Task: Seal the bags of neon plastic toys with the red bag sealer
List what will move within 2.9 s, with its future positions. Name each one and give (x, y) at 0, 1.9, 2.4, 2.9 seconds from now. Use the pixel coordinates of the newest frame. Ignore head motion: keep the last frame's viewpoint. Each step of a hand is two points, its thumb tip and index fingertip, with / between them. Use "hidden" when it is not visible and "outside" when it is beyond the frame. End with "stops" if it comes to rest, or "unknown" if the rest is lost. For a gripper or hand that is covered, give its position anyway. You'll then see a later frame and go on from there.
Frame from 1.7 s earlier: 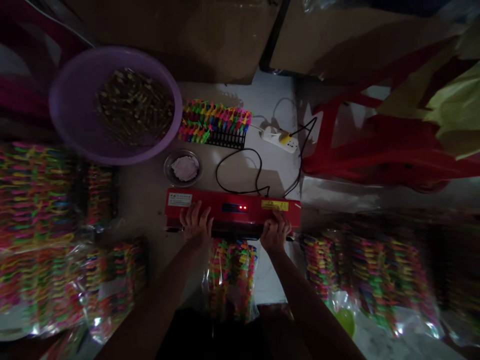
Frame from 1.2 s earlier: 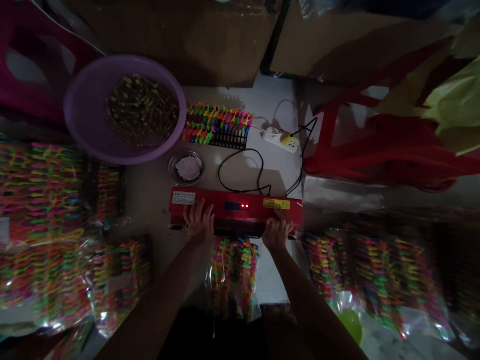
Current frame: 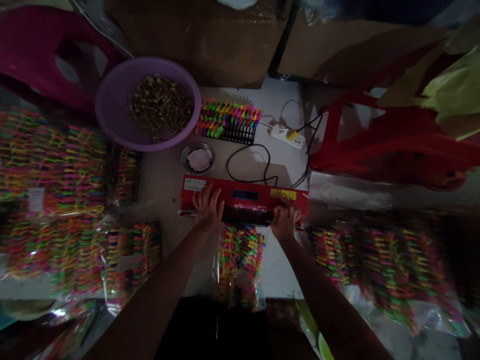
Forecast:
red bag sealer: (245, 201) (236, 182) stops
clear bag of neon toys: (240, 264) (62, 250) (78, 207) (78, 207)
left hand: (222, 200)/(220, 187) outside outside (137, 317)/(138, 319)
right hand: (277, 209)/(274, 209) (3, 317)/(6, 304) (23, 327)/(46, 308) (74, 323)/(60, 321)

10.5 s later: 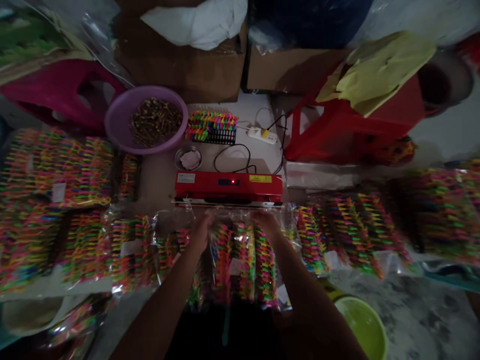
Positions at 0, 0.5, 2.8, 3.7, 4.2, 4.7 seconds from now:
clear bag of neon toys: (233, 262) (232, 296) (233, 249) (231, 243) stops
left hand: (211, 217)/(213, 216) (180, 279)/(179, 274) unknown
right hand: (252, 215)/(253, 217) (281, 278)/(271, 250) (261, 203)/(255, 208) unknown

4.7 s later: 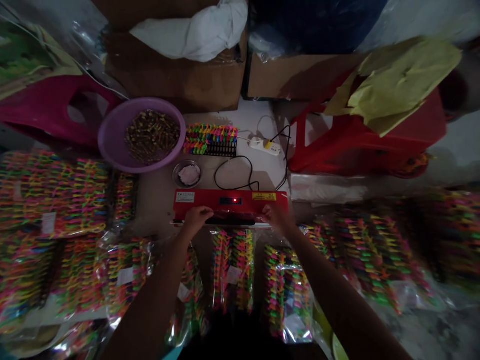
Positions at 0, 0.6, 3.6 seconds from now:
clear bag of neon toys: (233, 270) (233, 270) (354, 292)
left hand: (213, 213)/(213, 212) (209, 205)/(210, 209) (373, 335)/(349, 295)
right hand: (265, 218)/(263, 215) (261, 212)/(261, 212) (383, 292)/(366, 271)

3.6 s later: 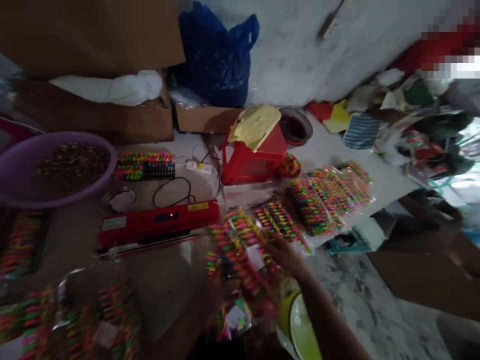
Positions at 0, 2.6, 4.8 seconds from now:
clear bag of neon toys: (244, 252) (274, 234) (274, 234)
clear bag of neon toys: (231, 305) (171, 326) (177, 290)
left hand: (251, 274)/(247, 259) (114, 286)/(130, 286) (142, 239)/(140, 240)
right hand: (259, 246)/(257, 238) (188, 274)/(186, 264) (197, 229)/(201, 228)

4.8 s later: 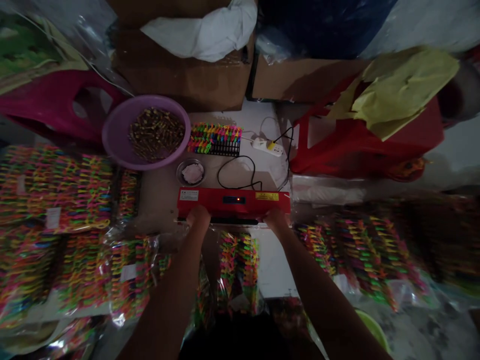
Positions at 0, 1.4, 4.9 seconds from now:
clear bag of neon toys: (238, 270) (239, 264) (272, 273)
right hand: (261, 218)/(265, 217) (263, 211)/(263, 213) (245, 267)/(246, 250)

